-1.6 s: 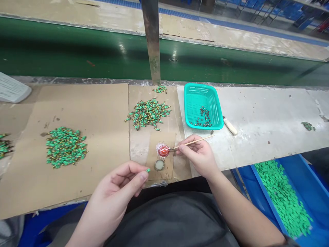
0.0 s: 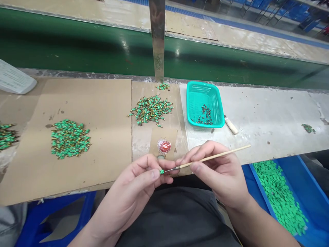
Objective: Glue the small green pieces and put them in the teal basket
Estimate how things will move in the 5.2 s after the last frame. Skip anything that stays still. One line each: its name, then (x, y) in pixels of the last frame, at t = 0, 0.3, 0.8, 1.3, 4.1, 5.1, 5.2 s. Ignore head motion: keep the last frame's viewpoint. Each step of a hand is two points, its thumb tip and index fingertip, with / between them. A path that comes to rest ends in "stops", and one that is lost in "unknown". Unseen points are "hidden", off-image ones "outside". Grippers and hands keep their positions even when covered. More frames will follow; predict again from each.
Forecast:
wooden-handled glue brush: (208, 158) (211, 161) (216, 164) (217, 166) (215, 107) (228, 185) (227, 184)
small green piece: (162, 172) (162, 174) (163, 176) (162, 179) (152, 164) (183, 179) (184, 181)
left hand: (164, 166)/(161, 176) (168, 170)/(162, 182) (169, 172)/(160, 183) (164, 174)/(158, 185) (155, 159)/(149, 167) (185, 177)/(181, 186) (186, 179)/(182, 187)
right hand: (188, 165)/(195, 165) (187, 170)/(194, 169) (185, 173)/(192, 175) (186, 176)/(193, 177) (198, 106)/(197, 106) (191, 179)/(193, 180) (192, 183)/(193, 183)

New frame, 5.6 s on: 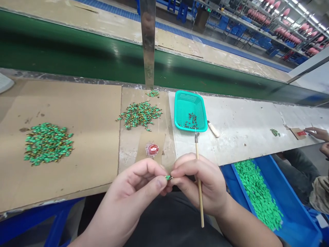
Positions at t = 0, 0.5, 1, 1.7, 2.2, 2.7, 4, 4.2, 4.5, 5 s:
wooden-handled glue brush: (199, 181) (195, 183) (198, 184) (195, 183) (195, 183) (213, 169) (194, 141) (184, 140) (180, 142) (179, 142)
small green piece: (168, 178) (165, 180) (166, 181) (164, 182) (164, 183) (148, 140) hidden hidden hidden hidden
tiny dark bronze part: (172, 177) (167, 180) (168, 182) (166, 182) (166, 184) hidden hidden hidden hidden hidden
small green piece: hidden hidden hidden hidden hidden hidden hidden (127, 166) (134, 167) (135, 168)
left hand: (169, 175)/(166, 184) (169, 176)/(164, 187) (166, 177)/(162, 191) (165, 177)/(160, 191) (166, 180)/(162, 193) (143, 138)/(145, 145) unknown
right hand: (170, 183)/(170, 182) (167, 185)/(163, 186) (169, 183)/(167, 187) (168, 185)/(162, 188) (168, 185)/(164, 189) (206, 156)/(182, 162) (181, 140)/(178, 145) (174, 141)/(172, 144) (168, 143)/(170, 146) (167, 145)/(170, 146)

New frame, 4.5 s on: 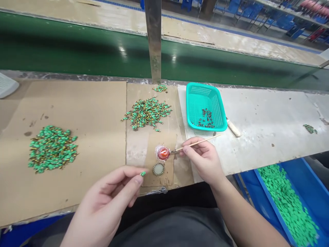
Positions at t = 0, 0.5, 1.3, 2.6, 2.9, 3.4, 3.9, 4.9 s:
wooden-handled glue brush: (195, 143) (195, 144) (196, 142) (211, 172) (215, 176) (220, 178) (224, 180) (220, 176)
small green piece: (143, 174) (145, 174) (142, 174) (159, 193) stops
left hand: (141, 174)/(142, 177) (141, 174)/(140, 176) (146, 174)/(142, 181) (158, 187)/(156, 198) (158, 190)/(156, 200) (159, 191)/(157, 200) (159, 192)/(158, 201) (156, 191)/(156, 200)
right hand: (182, 146)/(183, 148) (180, 148)/(183, 148) (181, 144)/(185, 147) (187, 182)/(192, 181) (188, 187)/(194, 185) (188, 192)/(195, 188) (187, 197)/(197, 192) (188, 194)/(193, 191)

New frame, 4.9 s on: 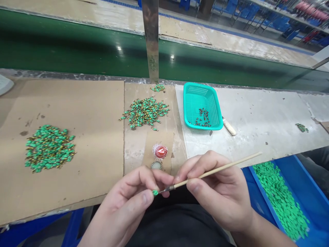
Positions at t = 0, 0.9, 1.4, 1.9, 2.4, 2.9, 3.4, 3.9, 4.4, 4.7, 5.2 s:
wooden-handled glue brush: (212, 172) (203, 106) (207, 106) (229, 205) outside outside (225, 240) (232, 231) outside outside outside
small green piece: (155, 193) (151, 179) (149, 172) (165, 210) (171, 230) (174, 236) (170, 222) (170, 217) (176, 235) (176, 241) (174, 239)
tiny dark bronze part: hidden hidden hidden (190, 205) outside outside (177, 240) (179, 229) outside outside outside
right hand: (182, 189)/(187, 186) (193, 111)/(195, 105) (195, 108)/(197, 109) (188, 201)/(188, 211) outside outside outside (182, 224)/(182, 232) outside outside outside

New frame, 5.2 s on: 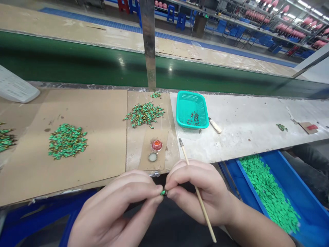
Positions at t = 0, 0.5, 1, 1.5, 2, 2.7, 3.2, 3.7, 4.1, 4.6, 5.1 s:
wooden-handled glue brush: (197, 189) (194, 186) (198, 190) (198, 192) (193, 187) (193, 183) (194, 185) (194, 186) (203, 162) (209, 164) (207, 157)
small green piece: (163, 193) (163, 189) (163, 194) (163, 194) (162, 187) (163, 184) (162, 187) (162, 185) (146, 129) hidden hidden
tiny dark bronze part: (166, 193) (165, 189) (167, 194) (167, 194) (164, 187) (166, 183) (166, 185) (166, 185) (148, 128) hidden hidden
left hand: (151, 193)/(160, 199) (151, 189)/(162, 197) (145, 198)/(160, 201) (146, 196)/(160, 202) (160, 188)/(156, 195) (162, 186)/(156, 182) (156, 183)/(149, 181) (157, 184)/(150, 186) (143, 133)/(145, 131) (137, 128)/(133, 122) (86, 135)/(81, 130)
right hand: (163, 193)/(166, 199) (161, 187)/(165, 193) (165, 195)/(167, 199) (166, 195)/(167, 201) (162, 188)/(165, 196) (166, 183)/(168, 190) (164, 188)/(169, 198) (164, 187)/(166, 196) (182, 159)/(183, 163) (191, 162)/(191, 167) (191, 150)/(186, 154)

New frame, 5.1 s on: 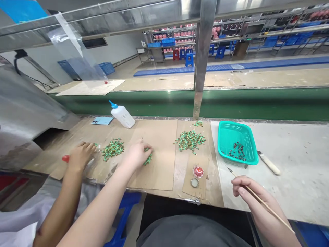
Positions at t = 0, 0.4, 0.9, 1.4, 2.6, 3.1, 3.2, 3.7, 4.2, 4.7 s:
wooden-handled glue brush: (259, 199) (248, 175) (225, 162) (223, 164) (231, 168) (241, 174) (240, 174) (242, 177) stops
small green piece: hidden hidden hidden (179, 166) (194, 177) (197, 182) (198, 181) (198, 182) stops
right hand: (237, 184)/(231, 186) (233, 168)/(223, 172) (215, 162)/(213, 166) (210, 165)/(213, 167) (219, 169)/(222, 173) (217, 180)/(221, 176) (217, 180)/(220, 177) (214, 183)/(218, 179) stops

